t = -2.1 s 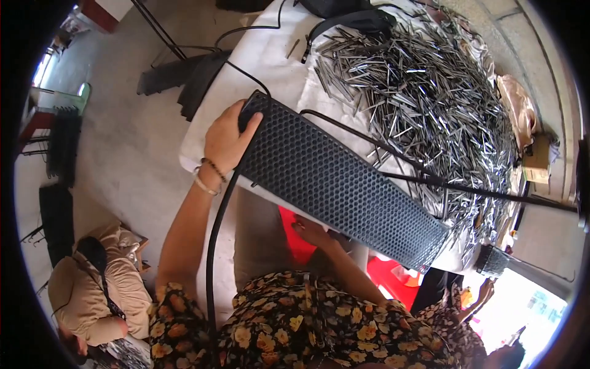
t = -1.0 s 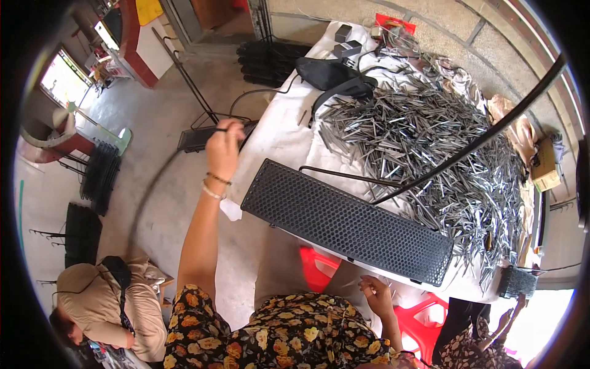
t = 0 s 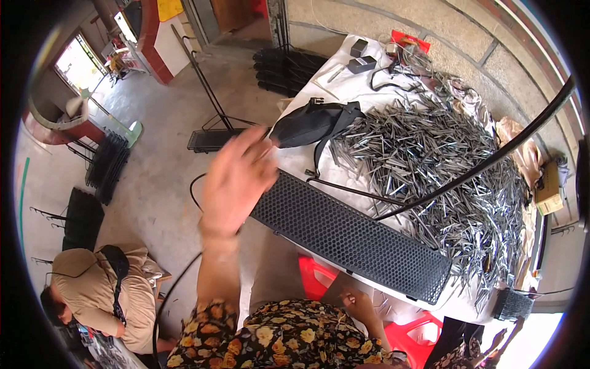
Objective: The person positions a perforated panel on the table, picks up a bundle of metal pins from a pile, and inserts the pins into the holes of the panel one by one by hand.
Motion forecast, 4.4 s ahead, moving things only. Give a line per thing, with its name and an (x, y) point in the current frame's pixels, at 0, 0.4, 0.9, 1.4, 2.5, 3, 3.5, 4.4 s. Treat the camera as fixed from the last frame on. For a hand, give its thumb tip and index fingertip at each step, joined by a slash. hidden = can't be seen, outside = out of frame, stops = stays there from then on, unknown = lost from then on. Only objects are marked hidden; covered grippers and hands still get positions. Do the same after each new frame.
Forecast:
black waist bag: (309, 125) (309, 124) (309, 122) (295, 121) (284, 122) (283, 130) stops
left hand: (231, 150)/(262, 134) (301, 127)/(287, 112) (306, 109)/(298, 102) (271, 134)/(280, 131) (309, 125)/(324, 109) (351, 147)/(344, 145) (345, 139)/(339, 124) (259, 176)/(249, 172)
right hand: (342, 296)/(343, 289) (350, 299)/(352, 293) (347, 298)/(350, 294) (345, 294)/(347, 289) (346, 291)/(348, 284) (347, 287)/(350, 281) (347, 291)/(348, 285) (436, 276)/(443, 272)

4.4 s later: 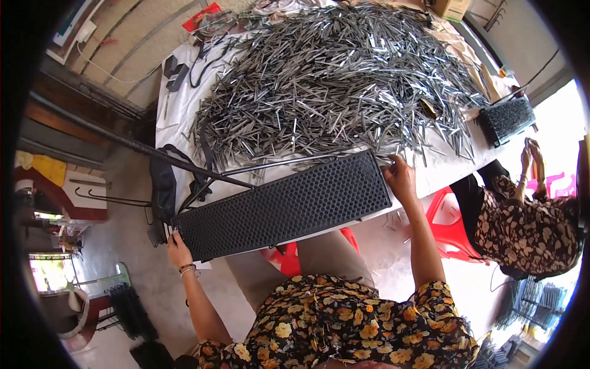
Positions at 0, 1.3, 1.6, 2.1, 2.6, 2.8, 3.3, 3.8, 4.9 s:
black perforated panel rack: (281, 210) (286, 230) (292, 218) (307, 201) (300, 199) (320, 177) (319, 182) (319, 186) (309, 201)
black waist bag: (163, 184) (163, 184) (163, 184) (163, 184) (163, 184) (163, 184) (163, 184) (182, 206) (177, 206)
black cable: (179, 295) (179, 295) (179, 295) (179, 295) (179, 295) (189, 292) (217, 281) (215, 316) hidden
left hand: (174, 230)/(173, 232) (174, 229)/(172, 229) (176, 225)/(177, 229) (198, 214)/(197, 221) (215, 217)/(212, 221) (190, 234)/(185, 225) (210, 274)/(219, 277) (205, 313)/(212, 314) (192, 179)/(193, 179)
right hand: (384, 169)/(389, 158) (374, 158)/(368, 152) (408, 182)/(389, 176) (422, 162)/(414, 154) (435, 160)/(427, 150) (437, 164)/(434, 148) (440, 155)/(430, 148) (444, 162)/(434, 153) (436, 164)/(426, 159)

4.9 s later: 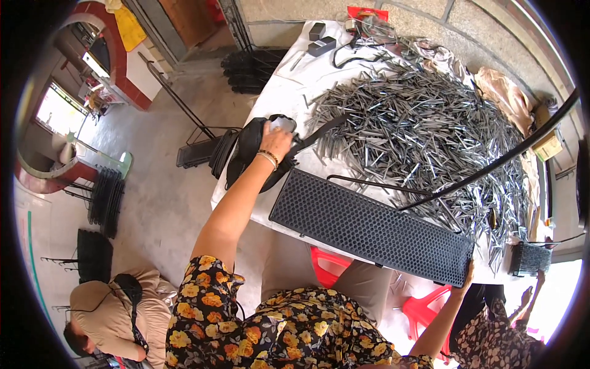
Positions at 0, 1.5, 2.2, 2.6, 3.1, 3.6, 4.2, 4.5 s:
bundle of metal pins: hidden hidden hidden hidden hidden hidden (352, 93) (347, 106)
left hand: (287, 141)/(287, 141) (313, 127)/(312, 113) (371, 154)/(379, 126) (371, 154)/(384, 130) (371, 155)/(384, 132) (373, 150)/(384, 129) (366, 100)/(362, 103) (354, 90)/(355, 97)

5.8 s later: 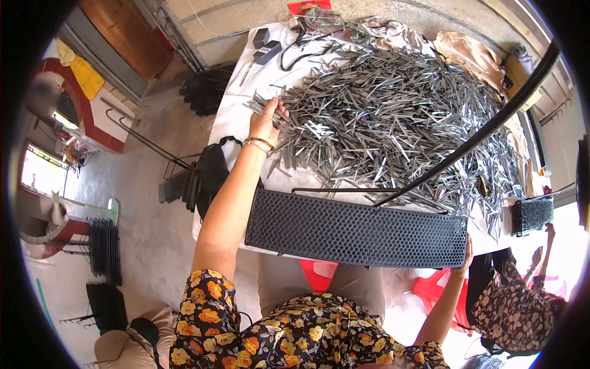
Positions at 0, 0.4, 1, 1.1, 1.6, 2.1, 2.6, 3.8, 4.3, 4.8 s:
black perforated panel rack: (358, 233) (358, 233) (358, 233) (358, 233) (356, 227) (355, 226) (348, 232) (384, 238) (379, 226) (324, 258)
bundle of metal pins: (269, 111) (261, 124) (255, 131) (254, 131) (232, 224) (229, 231) (230, 219) (260, 211) (251, 213) (265, 216)
left hand: (275, 99)/(278, 104) (277, 125)/(270, 121) (252, 118)/(256, 120) (247, 116)/(253, 119) (233, 205)/(236, 210) (230, 217)/(233, 221) (240, 212)/(234, 209) (268, 205)/(267, 204) (262, 207)/(259, 203) (276, 216)/(269, 209)
right hand: (468, 241)/(466, 232) (467, 242)/(466, 232) (466, 242)/(466, 231) (466, 241)/(466, 231) (467, 248)/(464, 242) (467, 233)/(463, 227) (469, 236)/(466, 229) (480, 244)/(476, 242) (480, 241)/(486, 239) (287, 218)/(286, 204)

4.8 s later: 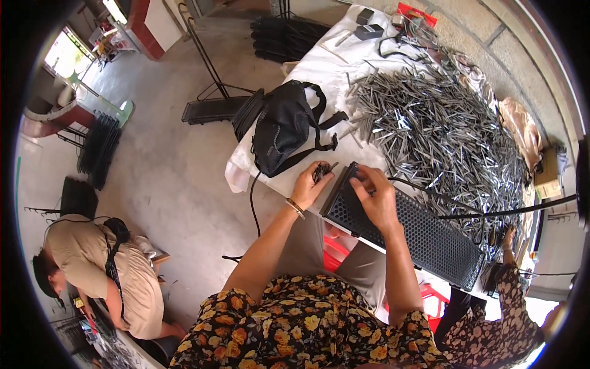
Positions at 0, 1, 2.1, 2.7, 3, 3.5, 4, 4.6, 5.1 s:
bundle of metal pins: (321, 173) (324, 173) (332, 201) (339, 218) (340, 225) (340, 235) (341, 237) stops
metal pin: hidden hidden hidden (359, 222) (378, 183) (372, 171) (370, 170) (368, 172) hidden
left hand: (333, 176)/(327, 167) (334, 176)/(329, 168) (345, 197)/(350, 198) (356, 221)/(360, 218) (353, 226)/(357, 224) (349, 240)/(357, 239) (350, 245)/(357, 242) stops
right hand: (358, 182)/(361, 169) (377, 167)/(378, 164) (355, 191)/(354, 189) (367, 205)/(361, 208) (386, 175)/(382, 172) (378, 167)/(378, 161) (378, 167)/(379, 163) (373, 171)/(375, 166) (369, 173)/(370, 166)

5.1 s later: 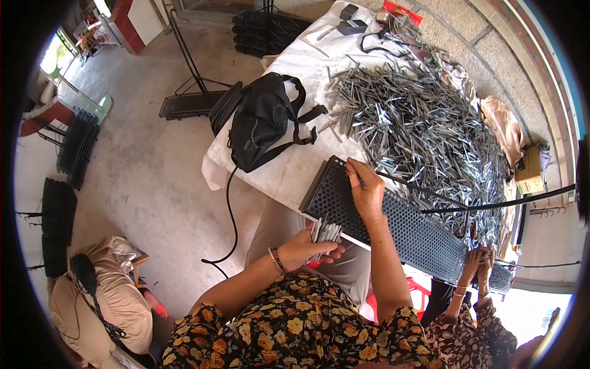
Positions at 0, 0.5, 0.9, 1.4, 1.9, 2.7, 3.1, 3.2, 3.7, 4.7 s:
bundle of metal pins: (324, 236) (322, 230) (321, 225) (322, 232) (319, 228) (321, 230) (330, 234) (331, 232) (336, 237) (332, 246)
metal pin: hidden hidden (339, 225) (363, 162) hidden hidden hidden hidden hidden hidden
metal pin: hidden hidden hidden hidden (340, 223) (368, 166) hidden hidden hidden hidden
left hand: (334, 244)/(342, 240) (333, 239)/(341, 236) (332, 231)/(339, 227) (332, 237)/(337, 236) (331, 233)/(336, 230) (333, 235)/(338, 235) (338, 242)/(345, 240) (340, 241)/(346, 240) (345, 246)/(351, 243) (339, 251)/(343, 249)
right hand: (350, 167)/(351, 160) (350, 174)/(353, 168) (344, 212)/(342, 211) (362, 165)/(366, 161) (358, 183)/(360, 180) (370, 169)/(373, 165) (360, 173)/(363, 168) (359, 173)/(362, 167) (379, 218)/(378, 213) (498, 254)/(500, 230)

